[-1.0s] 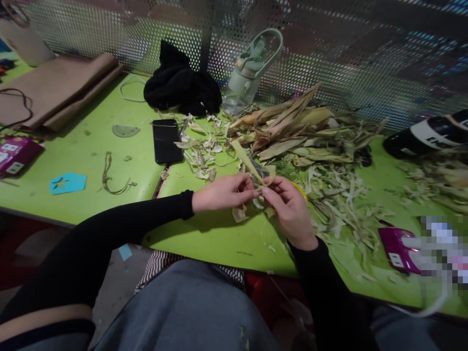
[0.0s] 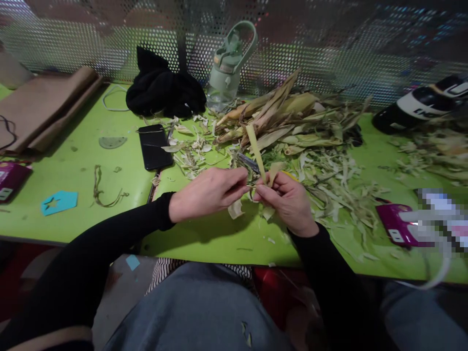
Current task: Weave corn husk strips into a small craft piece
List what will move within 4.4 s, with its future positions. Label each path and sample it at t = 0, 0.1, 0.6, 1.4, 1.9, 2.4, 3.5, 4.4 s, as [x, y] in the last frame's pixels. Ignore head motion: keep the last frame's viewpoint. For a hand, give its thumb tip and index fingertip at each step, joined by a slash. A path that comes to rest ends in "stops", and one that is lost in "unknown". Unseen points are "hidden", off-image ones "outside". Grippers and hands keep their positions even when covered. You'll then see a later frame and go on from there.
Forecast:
woven corn husk strips: [260, 180] [261, 180] [255, 179] [247, 179] [262, 180] [252, 180] [248, 182] [248, 181]
left hand: [247, 188]/[235, 192] [248, 187]/[235, 192] [248, 187]/[255, 185] [247, 187]/[252, 175] [249, 186]/[238, 194] [245, 187]/[238, 194] [257, 192]/[254, 193] [248, 183]/[246, 184]
right hand: [253, 185]/[259, 185] [254, 184]/[259, 185] [263, 174]/[258, 177] [244, 191]/[242, 183] [253, 183]/[259, 183] [261, 178]/[258, 176] [258, 180]/[256, 171] [257, 175]/[255, 178]

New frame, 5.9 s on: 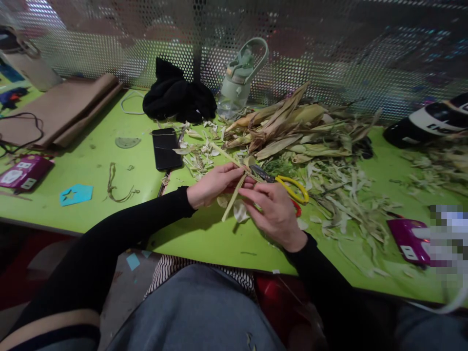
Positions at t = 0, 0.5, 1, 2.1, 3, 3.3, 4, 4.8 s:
woven corn husk strips: [245, 173] [254, 171] [258, 184] [256, 186] [248, 177] [246, 175] [246, 179] [254, 183]
left hand: [244, 169]/[247, 175] [254, 184]/[267, 173] [255, 188]/[266, 171] [256, 179]/[259, 178] [252, 182]/[265, 180] [252, 175]/[256, 170] [251, 185]/[260, 183] [252, 181]/[259, 177]
right hand: [247, 198]/[238, 190] [253, 189]/[253, 182] [254, 190]/[258, 177] [262, 186]/[259, 184] [256, 188]/[251, 182] [249, 193]/[243, 188] [254, 193]/[250, 190] [261, 189]/[259, 179]

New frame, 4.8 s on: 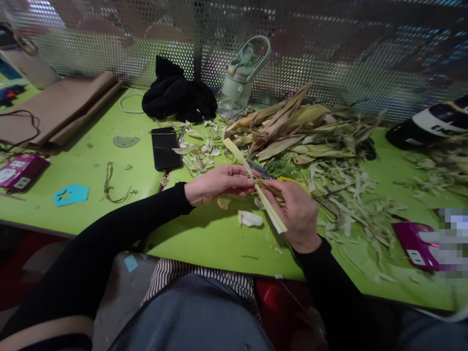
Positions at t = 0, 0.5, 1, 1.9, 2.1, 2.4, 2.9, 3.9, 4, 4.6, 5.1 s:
woven corn husk strips: [255, 184] [257, 184] [258, 183] [260, 190] [256, 186] [256, 185] [259, 184] [259, 185] [259, 187] [262, 188] [261, 195]
left hand: [254, 182]/[261, 178] [257, 192]/[258, 192] [262, 192]/[255, 191] [256, 201]/[255, 197] [252, 193]/[249, 194] [256, 194]/[250, 197] [260, 186]/[255, 188] [267, 182]/[258, 200] [264, 185]/[257, 200] [262, 189]/[264, 200] [253, 203]/[250, 212]
right hand: [263, 190]/[261, 180] [258, 193]/[256, 189] [264, 184]/[262, 182] [290, 196]/[288, 191] [276, 196]/[280, 193] [258, 197]/[261, 183] [271, 196]/[260, 190] [262, 190]/[271, 178] [264, 188]/[266, 183] [270, 184]/[270, 182] [263, 192]/[259, 192]

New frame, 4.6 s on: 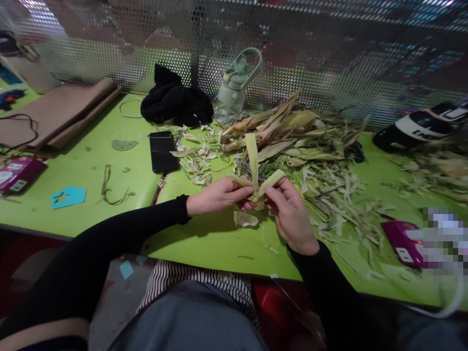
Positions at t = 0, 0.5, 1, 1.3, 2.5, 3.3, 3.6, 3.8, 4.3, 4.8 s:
woven corn husk strips: [256, 189] [255, 195] [252, 208] [253, 209] [252, 194] [255, 196] [252, 192] [258, 191] [252, 192] [257, 186]
left hand: [257, 190]/[259, 200] [248, 204]/[245, 212] [253, 206]/[244, 218] [253, 206]/[245, 219] [249, 204]/[251, 205] [257, 205]/[257, 207] [258, 198]/[257, 200] [256, 197]/[254, 199] [254, 201]/[261, 203] [258, 197]/[261, 182]
right hand: [264, 185]/[264, 183] [258, 193]/[253, 192] [264, 197]/[259, 175] [259, 193]/[253, 180] [250, 199]/[247, 202] [257, 196]/[256, 197] [261, 196]/[253, 191] [268, 191]/[263, 187] [255, 198]/[250, 196] [254, 194]/[256, 196]

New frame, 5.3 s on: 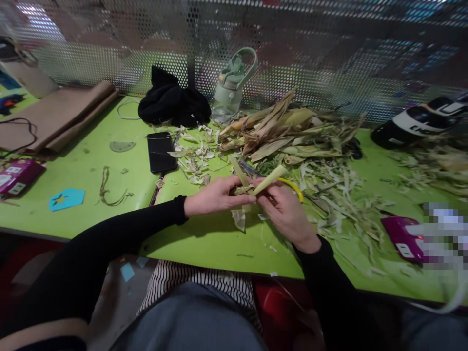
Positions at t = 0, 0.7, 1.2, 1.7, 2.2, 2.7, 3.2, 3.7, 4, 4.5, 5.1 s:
woven corn husk strips: [254, 188] [256, 186] [254, 190] [259, 199] [267, 218] [261, 202] [253, 189] [239, 170] [239, 172] [238, 178] [246, 171]
left hand: [257, 200]/[256, 188] [261, 196]/[263, 190] [257, 199]/[251, 190] [257, 212]/[254, 207] [265, 229]/[257, 227] [257, 212]/[255, 216] [252, 187]/[259, 194] [240, 171]/[249, 170] [237, 175]/[236, 183] [239, 183]/[242, 179] [246, 175]/[249, 175]
right hand: [255, 193]/[247, 189] [261, 190]/[256, 182] [256, 200]/[259, 209] [268, 189]/[255, 185] [264, 196]/[251, 191] [258, 194]/[257, 197] [298, 172]/[282, 171] [233, 180]/[237, 186] [242, 177]/[238, 185] [237, 189]/[235, 191] [245, 169]/[247, 177]

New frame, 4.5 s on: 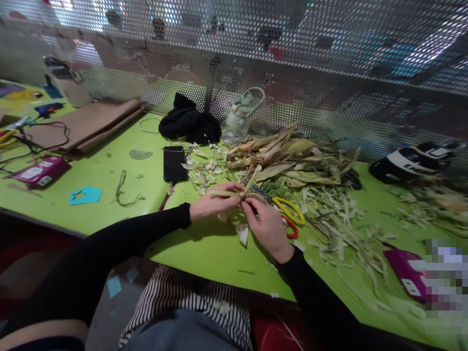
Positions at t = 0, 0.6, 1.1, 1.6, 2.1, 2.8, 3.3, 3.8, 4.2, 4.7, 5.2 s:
woven corn husk strips: [244, 194] [252, 188] [250, 207] [249, 199] [257, 188] [260, 184] [265, 189] [247, 198] [249, 200] [247, 199] [251, 202]
left hand: [244, 198]/[247, 196] [251, 191]/[253, 192] [264, 217]/[256, 210] [253, 195]/[247, 204] [256, 184]/[247, 194] [274, 192]/[268, 184] [274, 195]/[264, 201] [256, 201]/[249, 204] [254, 207]/[248, 209] [249, 203]/[249, 204] [254, 199]/[251, 203]
right hand: [242, 204]/[240, 206] [251, 186]/[251, 193] [255, 207]/[264, 217] [258, 195]/[265, 214] [274, 181]/[276, 201] [273, 180]/[271, 200] [280, 184]/[277, 206] [252, 200]/[248, 204] [255, 206]/[256, 214] [252, 205]/[253, 207] [254, 201]/[254, 207]

